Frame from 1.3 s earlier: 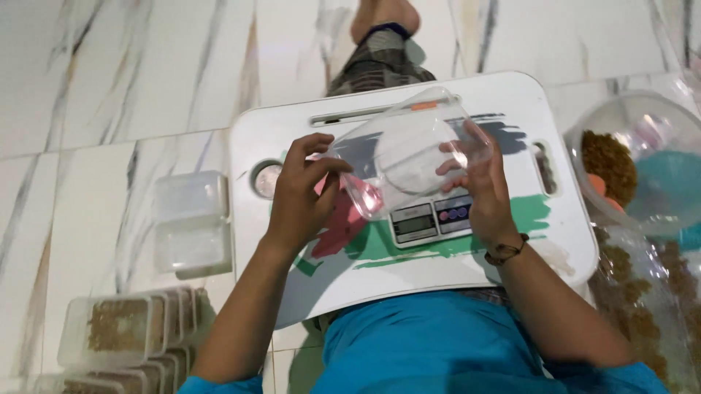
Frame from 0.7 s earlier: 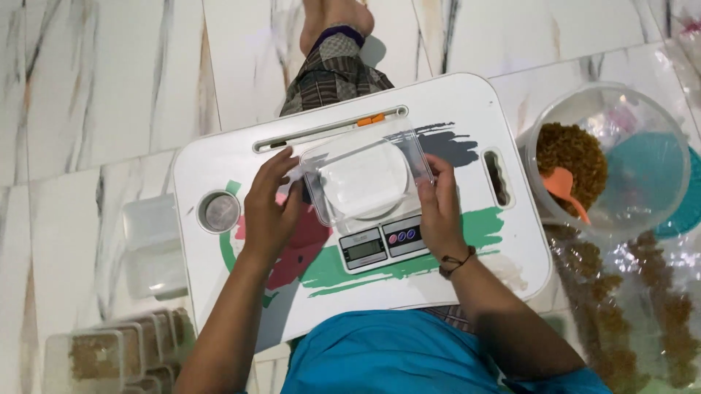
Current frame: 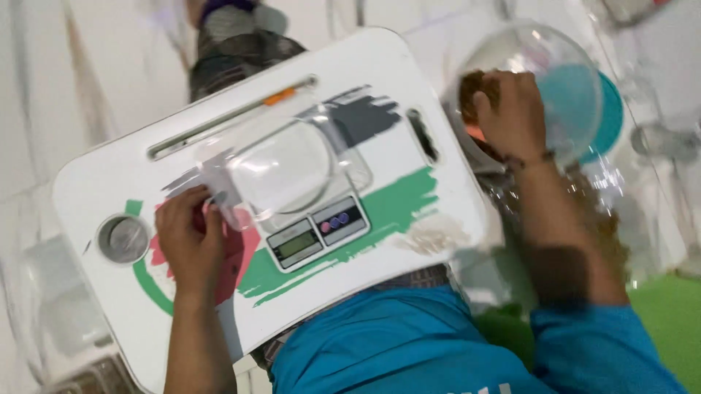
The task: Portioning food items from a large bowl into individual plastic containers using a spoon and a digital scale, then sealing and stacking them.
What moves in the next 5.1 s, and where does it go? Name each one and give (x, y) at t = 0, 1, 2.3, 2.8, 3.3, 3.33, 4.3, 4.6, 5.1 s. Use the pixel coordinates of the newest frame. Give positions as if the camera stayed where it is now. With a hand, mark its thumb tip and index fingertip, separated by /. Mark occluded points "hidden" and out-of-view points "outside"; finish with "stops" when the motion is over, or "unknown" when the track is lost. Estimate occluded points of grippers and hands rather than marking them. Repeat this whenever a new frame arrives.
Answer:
orange plastic spoon: (476, 134) (466, 115) (361, 133) (321, 135) (513, 72) (511, 78) (477, 115) (487, 107) (493, 90)
left hand: (218, 209)/(212, 198) (216, 211)/(213, 203) (222, 217)/(223, 206) (223, 214)/(224, 203) (221, 217)/(222, 205) (221, 216)/(221, 205) (211, 216)/(212, 202) (214, 218)/(215, 203) (219, 217)/(219, 212)
right hand: (473, 101)/(489, 83) (475, 106)/(475, 124) (406, 132)/(400, 144) (361, 138)/(358, 129) (523, 92)/(526, 98) (522, 97)/(525, 105) (494, 119)/(486, 137) (507, 110)/(494, 131) (523, 90)/(524, 110)

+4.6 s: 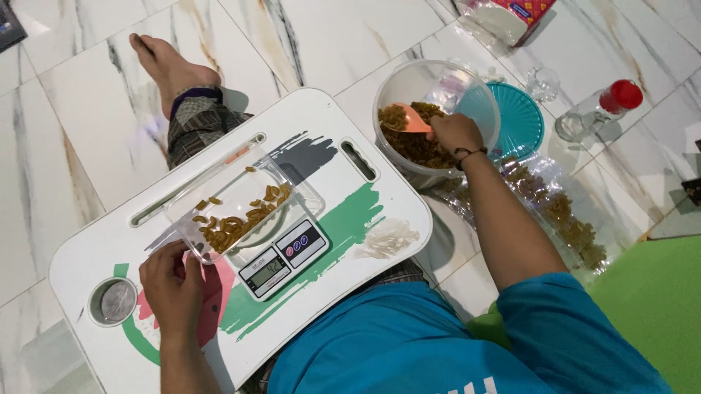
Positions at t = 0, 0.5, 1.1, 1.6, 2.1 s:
orange plastic spoon: (418, 124) (417, 107) (270, 177) (259, 177) (259, 180)
right hand: (437, 124)/(432, 143) (440, 104)/(447, 120) (300, 172)/(306, 178) (292, 180)/(287, 171) (290, 179)/(287, 171)

